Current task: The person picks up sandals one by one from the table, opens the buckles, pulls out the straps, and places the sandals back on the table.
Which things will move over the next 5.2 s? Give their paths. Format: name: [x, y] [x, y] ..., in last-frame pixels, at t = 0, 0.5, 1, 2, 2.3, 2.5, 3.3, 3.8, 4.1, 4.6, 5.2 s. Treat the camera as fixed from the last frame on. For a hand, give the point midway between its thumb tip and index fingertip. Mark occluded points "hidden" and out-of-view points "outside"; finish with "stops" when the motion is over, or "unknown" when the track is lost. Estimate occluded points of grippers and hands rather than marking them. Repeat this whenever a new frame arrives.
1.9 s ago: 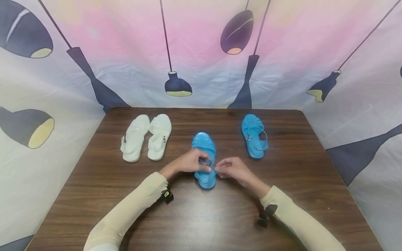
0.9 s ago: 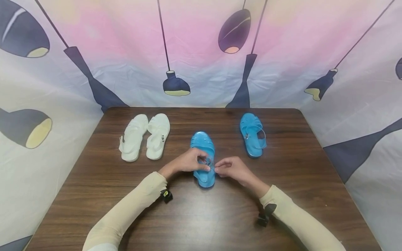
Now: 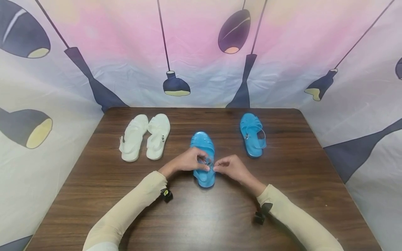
left hand: [205, 167] [205, 168] [205, 168] [204, 168] [205, 167] [204, 168] [205, 169] [203, 171] [206, 169] [205, 166] [200, 161]
right hand: [208, 168] [208, 168] [207, 169] [208, 169] [208, 169] [208, 168] [208, 163] [204, 162] [208, 158] [220, 170] [208, 163]

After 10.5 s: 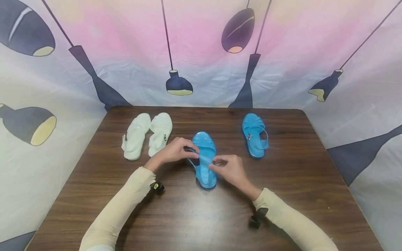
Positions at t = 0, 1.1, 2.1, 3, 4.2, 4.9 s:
blue plastic sandal: [205, 160] [206, 159] [206, 159] [212, 154] [253, 130] [278, 129]
left hand: [194, 156] [203, 147] [195, 169] [205, 167] [237, 145] [244, 144]
right hand: [205, 164] [207, 163] [206, 167] [216, 161] [261, 137] [286, 134]

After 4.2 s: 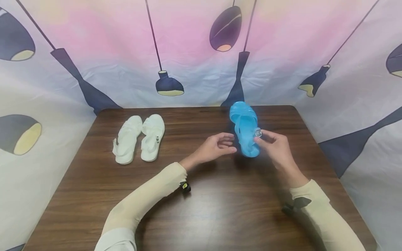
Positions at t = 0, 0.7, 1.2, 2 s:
blue plastic sandal: [246, 128] [269, 126] [272, 129] [269, 131]
left hand: [230, 143] [237, 142] stops
right hand: [253, 135] [278, 131] [279, 134] [274, 134]

